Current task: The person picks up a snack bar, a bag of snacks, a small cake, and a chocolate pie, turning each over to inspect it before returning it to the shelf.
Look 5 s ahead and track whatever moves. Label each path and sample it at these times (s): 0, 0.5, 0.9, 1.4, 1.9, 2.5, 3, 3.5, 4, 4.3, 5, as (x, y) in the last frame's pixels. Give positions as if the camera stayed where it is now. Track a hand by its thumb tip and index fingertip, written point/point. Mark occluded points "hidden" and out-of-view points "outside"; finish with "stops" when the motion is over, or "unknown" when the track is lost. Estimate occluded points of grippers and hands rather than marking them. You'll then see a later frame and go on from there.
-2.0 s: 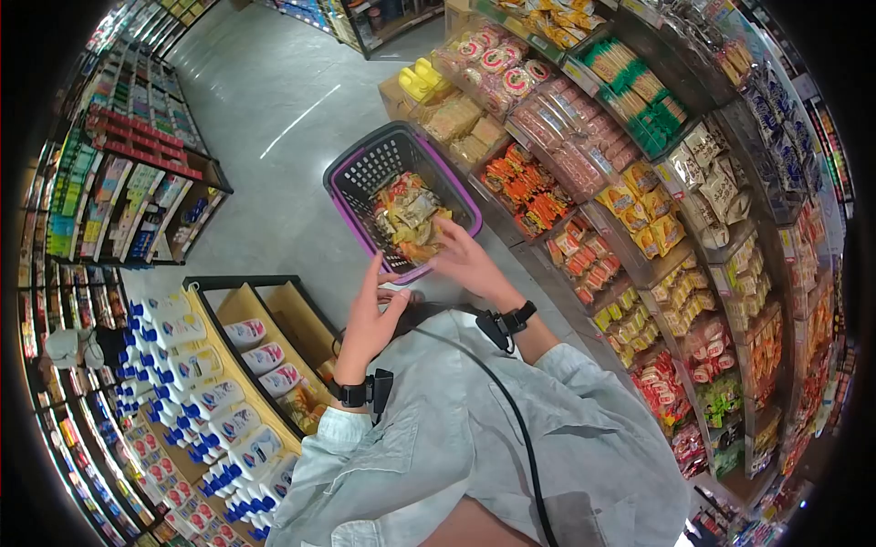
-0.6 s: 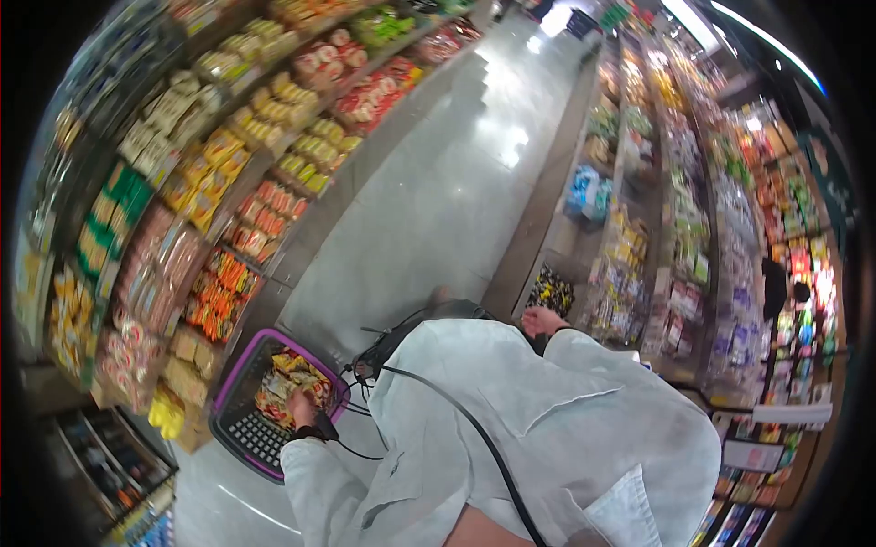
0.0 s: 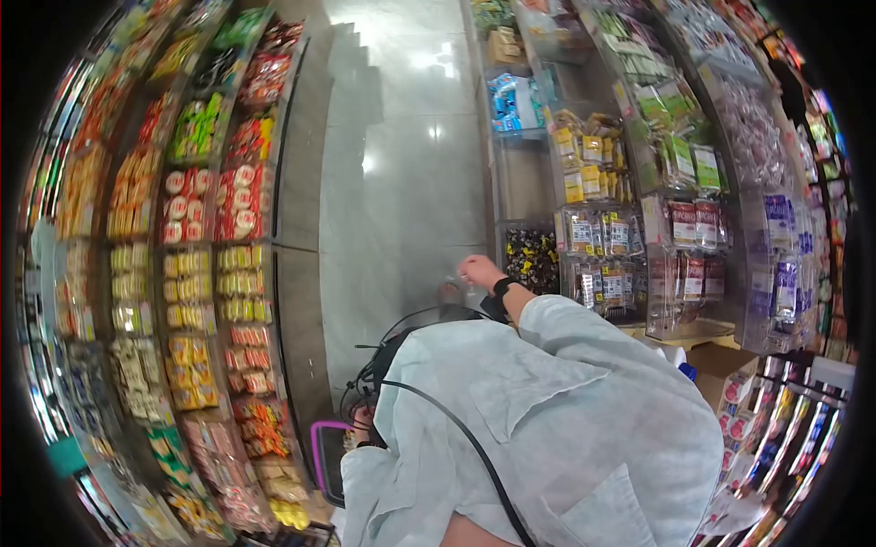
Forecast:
pale green wrapped snack bar: hidden hidden (640, 66) (640, 66) (640, 66) (641, 68) (588, 48) (522, 34) (506, 21) (470, 3) (416, 18)
left hand: (372, 405)/(374, 406) (343, 305)/(348, 310) (326, 230)/(331, 231) (328, 218)/(325, 220) (345, 117)/(347, 121) (364, 66)/(367, 74) outside (528, 10)/(538, 19) outside/(502, 1) outside outside/(424, 15)
right hand: (458, 268)/(458, 272) (496, 261)/(498, 271) (483, 276)/(484, 284) (475, 235)/(474, 240) (508, 126)/(504, 130) (603, 38)/(613, 36) (607, 16)/(610, 20) (553, 27)/(556, 32) (537, 2)/(544, 6) outside outside/(438, 0)

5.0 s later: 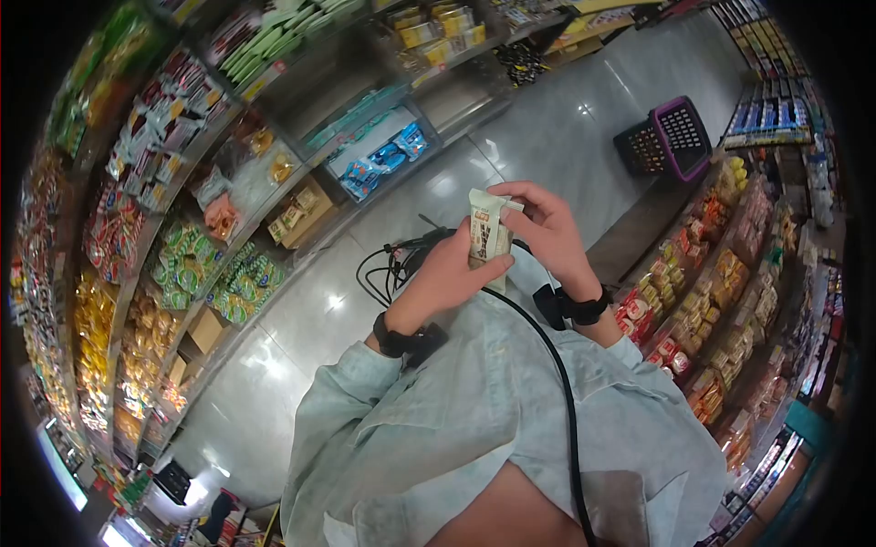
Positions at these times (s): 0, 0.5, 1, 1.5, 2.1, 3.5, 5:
pale green wrapped snack bar: (489, 234) (607, 236) (631, 218) (528, 205) (445, 186) (384, 157) (293, 10)
left hand: (510, 263)/(492, 218) (621, 262)/(609, 235) (644, 227)/(626, 211) (517, 205)/(513, 199) (422, 182)/(423, 177) (385, 182)/(364, 175) (319, 29)/(303, 29)
right hand: (502, 214)/(491, 193) (625, 222)/(619, 210) (651, 208)/(656, 205) (541, 181)/(547, 174) (442, 152)/(445, 143) (391, 121)/(392, 108) (352, 32)/(338, 26)

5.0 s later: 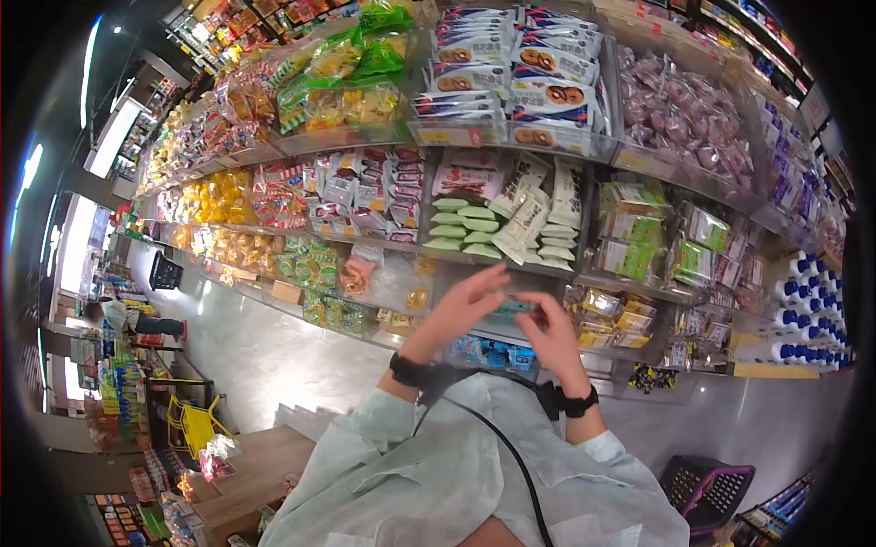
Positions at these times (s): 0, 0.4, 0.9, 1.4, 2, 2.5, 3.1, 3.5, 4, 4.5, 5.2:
green striped snack bag: (326, 275) (326, 275) (326, 275) (326, 275) (326, 275) (288, 267) (263, 300) (268, 320) (287, 374) (285, 377) (263, 343)
left hand: (500, 296)/(501, 266) (392, 368)/(400, 358) (337, 416)/(348, 405) (291, 424)/(298, 421) (236, 337)/(241, 335) (247, 308)/(251, 305) (230, 299)/(245, 285) (227, 318)/(241, 304) (255, 364)/(265, 356) (250, 374)/(252, 351) (225, 350)/(233, 326)
right hand: (518, 320)/(520, 298) (466, 380)/(465, 369) (330, 408)/(328, 399) (296, 375)/(297, 370) (280, 273)/(282, 261) (271, 271)/(272, 263) (222, 307)/(225, 294) (228, 327)/(235, 309) (268, 386)/(280, 372) (268, 393)/(278, 378) (231, 355)/(240, 340)

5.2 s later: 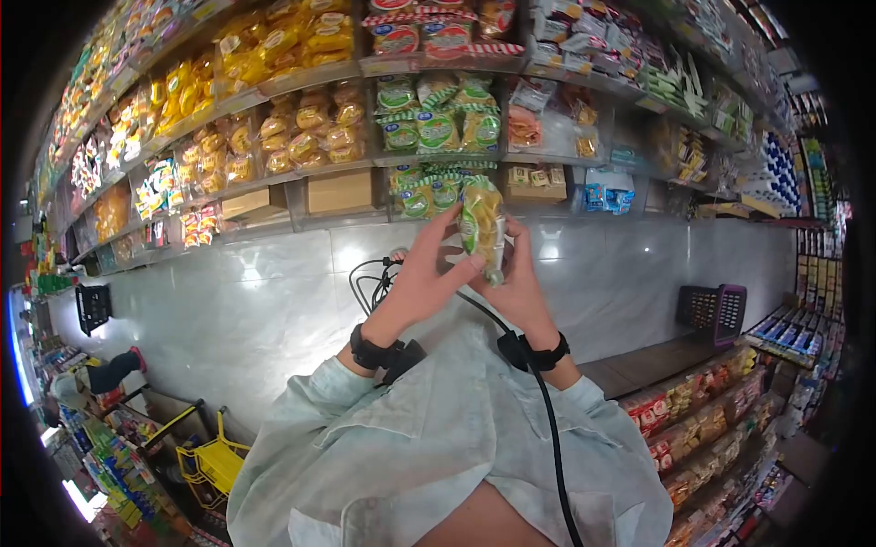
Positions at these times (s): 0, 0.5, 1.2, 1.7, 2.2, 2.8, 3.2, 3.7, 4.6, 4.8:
green striped snack bag: (482, 230) (378, 210) (451, 185) (516, 170) (498, 176) (417, 138) (384, 118) (400, 115) (465, 109) hidden
left hand: (473, 258)/(459, 208) (356, 227)/(365, 192) (444, 215)/(445, 176) (512, 201)/(503, 171) (501, 206)/(489, 179) (411, 163)/(409, 146) (381, 133)/(373, 123) (417, 151)/(407, 128) (466, 136)/(464, 121) (473, 75)/(482, 55)
right hand: (466, 269)/(490, 227) (402, 248)/(403, 223) (482, 201)/(491, 171) (549, 185)/(548, 147) (531, 186)/(524, 155) (435, 140)/(443, 124) (395, 145)/(405, 122) (429, 144)/(432, 135) (530, 95)/(526, 88) (530, 84)/(528, 69)

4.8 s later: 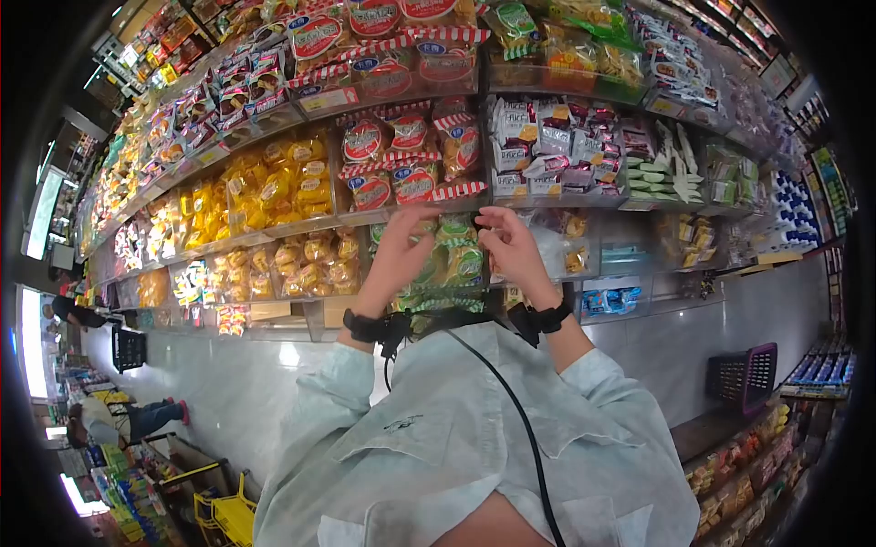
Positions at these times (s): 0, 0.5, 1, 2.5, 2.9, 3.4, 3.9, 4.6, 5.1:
red striped snack bag: (460, 171) (456, 184) (462, 189) (499, 367) (442, 409) (404, 432) (442, 417) (513, 389) (485, 336)
left hand: (426, 237)/(433, 213) (435, 223)/(441, 197) (442, 215)/(447, 191) (508, 408)/(489, 383) (429, 441)/(417, 430) (378, 442)/(376, 423) (421, 418)/(422, 415) (501, 364)/(506, 375) (487, 321)/(504, 305)
right hand: (483, 235)/(483, 215) (453, 211)/(469, 185) (452, 204)/(464, 186) (498, 383)/(496, 355) (457, 403)/(450, 382) (406, 432)/(410, 417) (458, 410)/(453, 395) (540, 394)/(532, 382) (514, 373)/(506, 355)

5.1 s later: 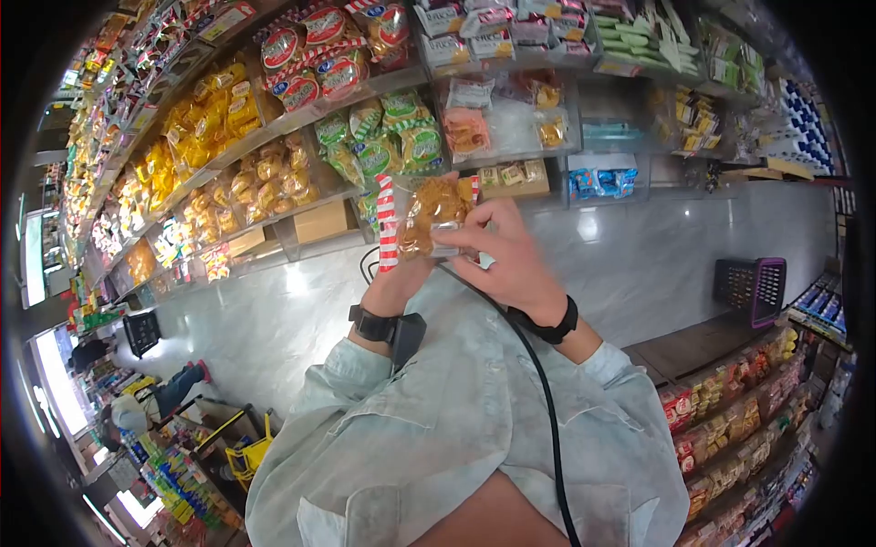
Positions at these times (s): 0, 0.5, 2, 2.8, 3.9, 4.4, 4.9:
red striped snack bag: (427, 219) (356, 60) (376, 50) (376, 50) (376, 50) (376, 50) hidden
small cake in clear wrapper: (302, 189) (302, 189) (302, 189) (302, 189) (297, 189) (267, 229) (250, 330)
left hand: (421, 199)/(449, 180) (291, 93)/(334, 82) (402, 308)/(410, 298) (280, 349)/(287, 339) (219, 291)/(228, 285) (231, 271)/(232, 251) (220, 331)/(227, 322)
right hand: (463, 259)/(444, 237) (371, 64)/(382, 51) (483, 309)/(480, 293) (363, 340)/(365, 324) (299, 192)/(294, 174) (262, 227)/(266, 220) (235, 334)/(237, 329)

